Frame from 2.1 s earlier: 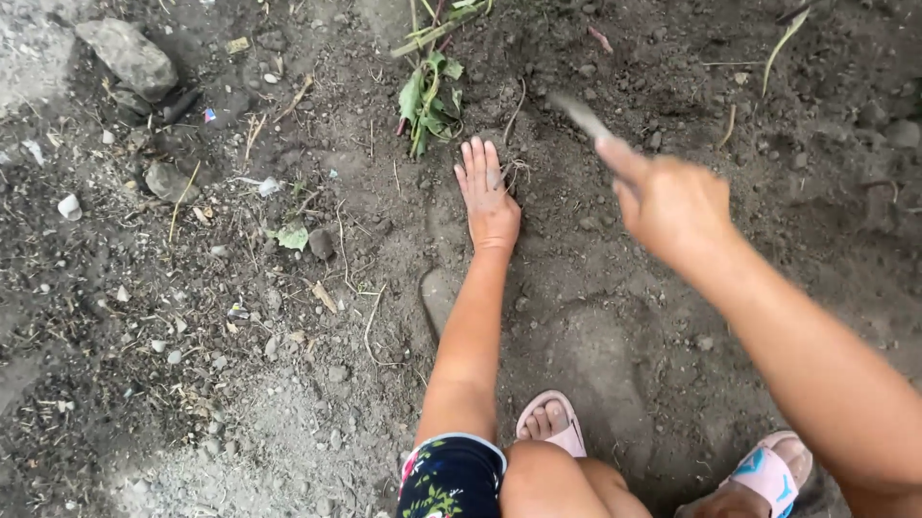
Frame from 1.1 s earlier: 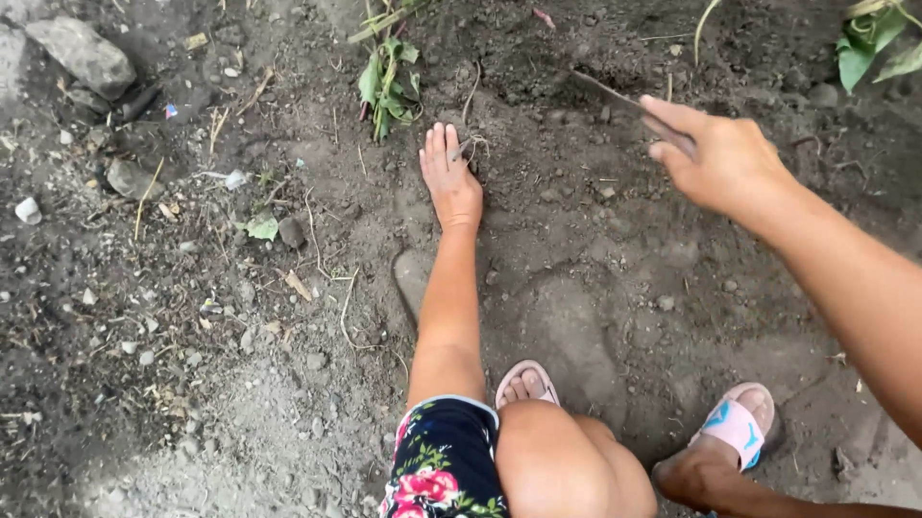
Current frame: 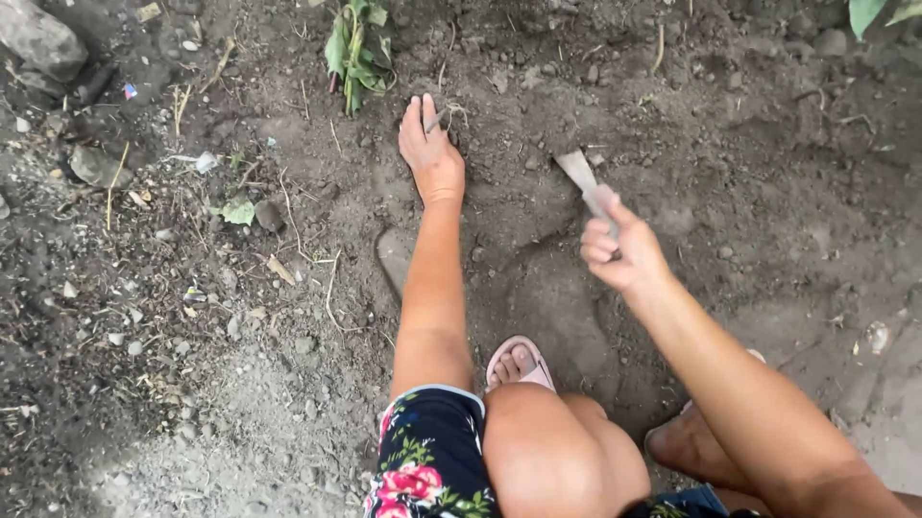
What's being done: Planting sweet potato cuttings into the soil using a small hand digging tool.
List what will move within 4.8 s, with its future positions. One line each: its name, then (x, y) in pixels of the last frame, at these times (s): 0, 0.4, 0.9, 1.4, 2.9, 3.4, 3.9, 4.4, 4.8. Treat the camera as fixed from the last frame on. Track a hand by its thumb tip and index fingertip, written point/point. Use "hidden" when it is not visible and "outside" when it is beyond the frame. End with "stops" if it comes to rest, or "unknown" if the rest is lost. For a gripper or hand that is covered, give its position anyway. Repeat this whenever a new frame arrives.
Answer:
small metal digging tool with pinkish handle: (591, 190) (612, 193) (625, 176) (766, 148) (820, 230) (832, 231) (878, 169) (910, 134) (911, 88)
left hand: (436, 128)/(424, 98) (444, 142)/(421, 105) (572, 189)/(558, 143) (602, 94)/(590, 55) (551, 145)/(558, 111) (679, 182)/(664, 190) (719, 145)/(687, 103) (763, 123)/(747, 74) (694, 222)/(695, 160)
right hand: (610, 194)/(606, 194) (655, 219)/(643, 234) (661, 207)/(653, 183) (784, 200)/(801, 163) (858, 303)/(845, 252) (826, 270)/(833, 228) (883, 187)/(884, 160) (906, 169)/(913, 131) (917, 123)/(910, 79)

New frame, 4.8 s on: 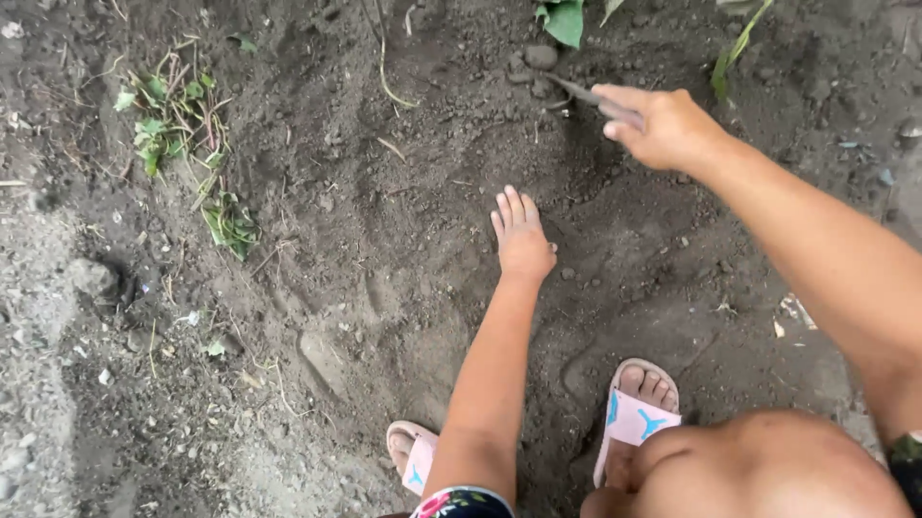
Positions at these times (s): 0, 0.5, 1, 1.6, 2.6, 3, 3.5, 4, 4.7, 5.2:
small metal digging tool with pinkish handle: (594, 99) (542, 80) (605, 104) (645, 75) (733, 33) (919, 49) (773, 79) (851, 1) (824, 113) (790, 164)
left hand: (552, 247)/(523, 195) (547, 243)/(525, 193) (548, 248)/(525, 199) (541, 247)/(521, 198) (540, 247)/(519, 198) (542, 249)/(520, 200) (541, 249)/(521, 200) (540, 247)/(519, 199) (540, 247)/(519, 200) (536, 286)/(524, 249)
right hand: (610, 129)/(597, 88) (587, 95)/(547, 81) (634, 146)/(615, 116) (653, 67)/(658, 58) (766, 23)/(784, 17) (920, 99)/outside (788, 125)/(777, 93) (894, 44)/(872, 15) (862, 131)/(861, 137) (812, 220)/(793, 176)

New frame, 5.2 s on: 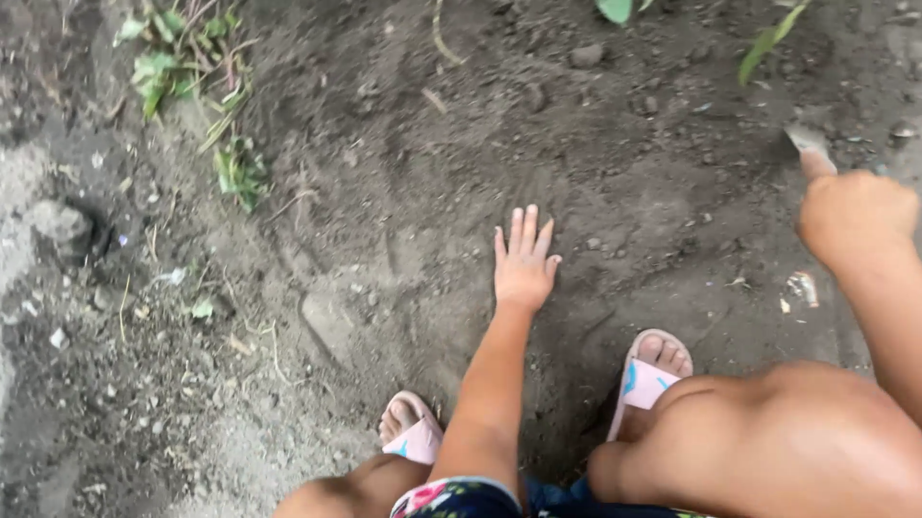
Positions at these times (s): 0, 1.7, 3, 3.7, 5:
small metal digging tool with pinkish handle: (811, 147) (463, 274) (743, 314) (737, 266) (746, 293)
bunch of leafy sweet potato cuttings: (241, 173) (241, 173) (533, 375) (596, 365) (596, 365)
curved green cutting with broad leaves: hidden hidden (671, 162) (671, 162) (628, 284)
long thin forked vine stem: hidden hidden (621, 345) (667, 329) (667, 329)
short leafless stem with thin side shoot: hidden hidden (613, 377) (636, 371) (636, 371)
left hand: (558, 258)/(550, 220) (274, 153)/(207, 120) (509, 345)/(557, 332) (574, 349)/(596, 312) (563, 284)/(570, 284)
right hand: (830, 196)/(810, 160) (464, 296)/(464, 270) (734, 332)/(741, 354) (731, 308)/(733, 276) (739, 326)/(762, 295)

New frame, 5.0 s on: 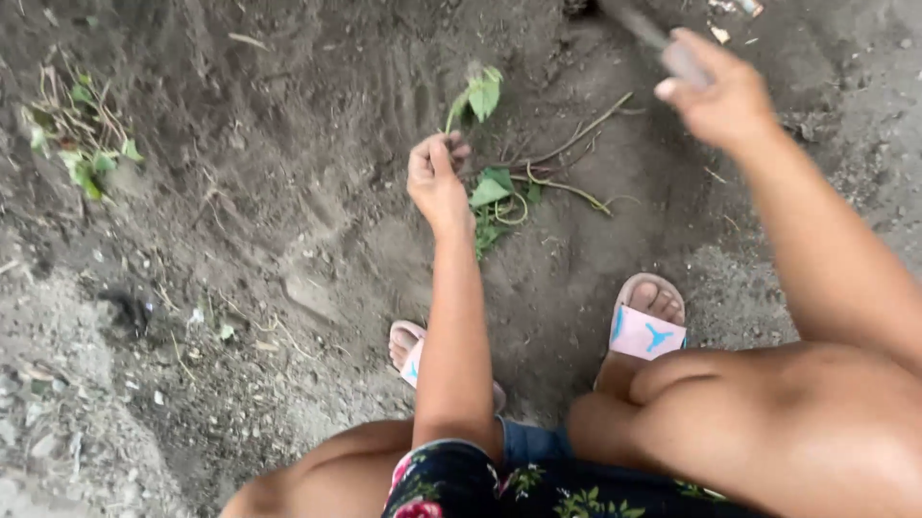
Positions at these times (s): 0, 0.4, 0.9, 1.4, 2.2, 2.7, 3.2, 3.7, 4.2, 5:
small metal digging tool with pinkish handle: (660, 43) (726, 92) (731, 76) (731, 76) (731, 76) (731, 76) (746, 43) (751, 9) (686, 16) (663, 11)
curved green cutting with broad leaves: (470, 104) (459, 102) (475, 75) (507, 71) (584, 122) (612, 165) (503, 99) (415, 110) (451, 66) (461, 53)
long thin forked vine stem: (583, 132) (583, 132) (591, 152) (615, 146) (637, 141) (667, 148) (528, 42) (386, 85) (401, 76) (412, 57)
left hand: (433, 144)/(446, 140) (474, 129)/(466, 110) (499, 129)/(492, 104) (510, 116)/(518, 90) (587, 172)/(593, 157) (624, 216)/(644, 191) (572, 137)/(570, 104) (490, 111)/(475, 97) (508, 99)/(504, 92) (499, 92)/(491, 86)
right hand: (663, 86)/(676, 34) (652, 161)/(671, 109) (635, 146)/(632, 140) (733, 108)/(711, 106) (752, 106)/(712, 107) (778, 78)/(750, 79) (712, 150)/(752, 62) (776, 71)/outside (709, 32)/(714, 3) (696, 82)/(691, 30)

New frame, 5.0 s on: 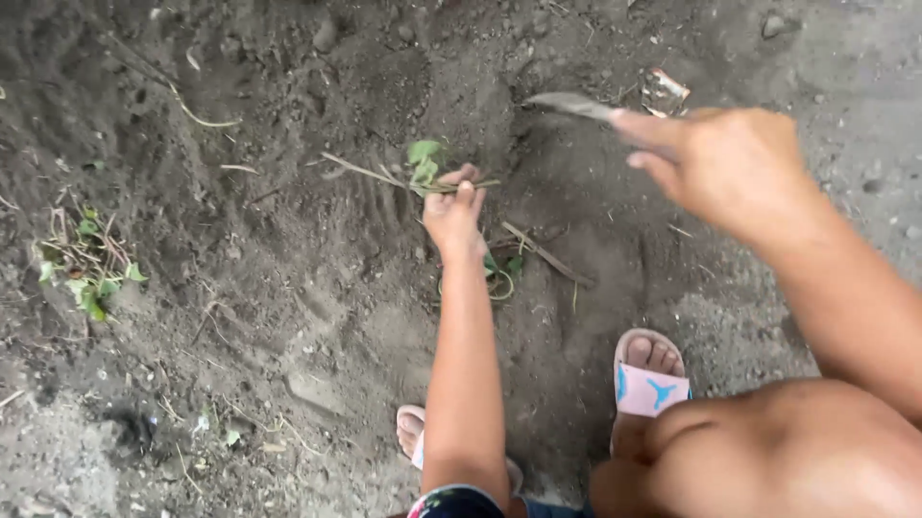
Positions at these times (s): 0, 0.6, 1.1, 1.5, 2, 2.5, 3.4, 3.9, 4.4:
small metal digging tool with pinkish handle: (594, 109) (557, 129) (581, 105) (633, 58) (567, 93) (589, 109) (565, 189) (504, 155) (501, 169)
curved green cutting with broad leaves: (425, 167) (432, 123) (508, 76) (517, 69) (515, 60) stops
long thin forked vine stem: (382, 177) (382, 124) (497, 89) (500, 70) (529, 92) (525, 118) stops
left hand: (467, 183)/(459, 179) (480, 142)/(477, 137) (496, 112)/(506, 105) (496, 107)/(504, 111) (505, 119)/(502, 83) (533, 130)/(459, 87) (487, 231)/(467, 198) (477, 222)/(471, 194) (479, 227)/(471, 196)
right hand: (635, 162)/(621, 121) (597, 170)/(551, 146) (607, 138)/(602, 102) (644, 54)/(636, 35) (592, 151)/(579, 111) (597, 161)/(600, 115) (608, 236)/(586, 205) (520, 196)/(508, 152) (537, 217)/(518, 179)

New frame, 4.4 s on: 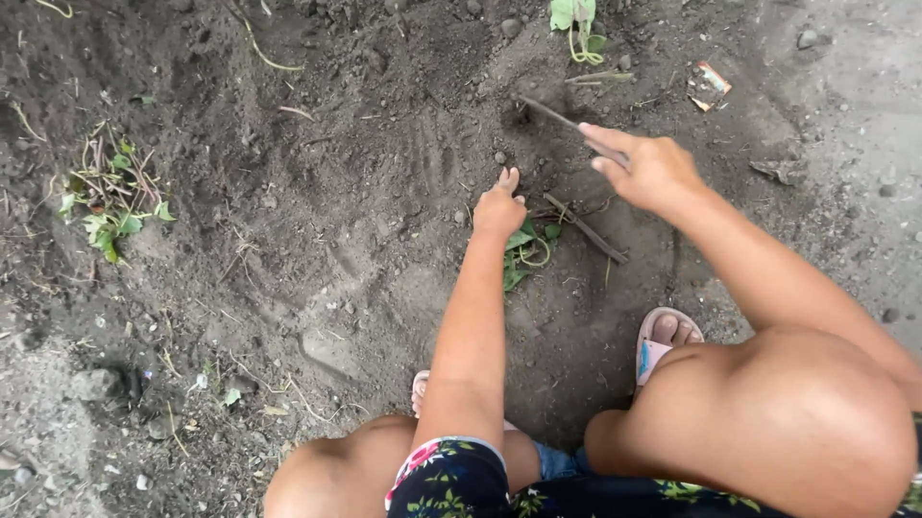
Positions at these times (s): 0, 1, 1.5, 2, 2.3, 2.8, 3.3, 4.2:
small metal digging tool with pinkish handle: (569, 125) (663, 135) (636, 177) (550, 171) (494, 178) (478, 177) (589, 175) (598, 190)
bunch of leafy sweet potato cuttings: (526, 249) (526, 249) (551, 280) (517, 277) (517, 277) (517, 277) (517, 277) (477, 266)
short leafless stem with thin side shoot: (585, 229) (585, 229) (585, 229) (585, 229) (585, 229) (585, 229) (585, 229) (631, 224)
left hand: (520, 199)/(513, 170) (530, 205)/(517, 170) (588, 263)/(576, 255) (474, 227)/(415, 206) (478, 226)/(421, 203) (480, 224)/(419, 201) (494, 204)/(474, 193) (531, 229)/(530, 212)
right hand: (596, 175)/(581, 139) (699, 177)/(685, 138) (669, 208)/(651, 175) (603, 214)/(569, 177) (511, 203)/(512, 189) (515, 188)/(493, 160) (694, 209)/(618, 184) (666, 253)/(667, 243)

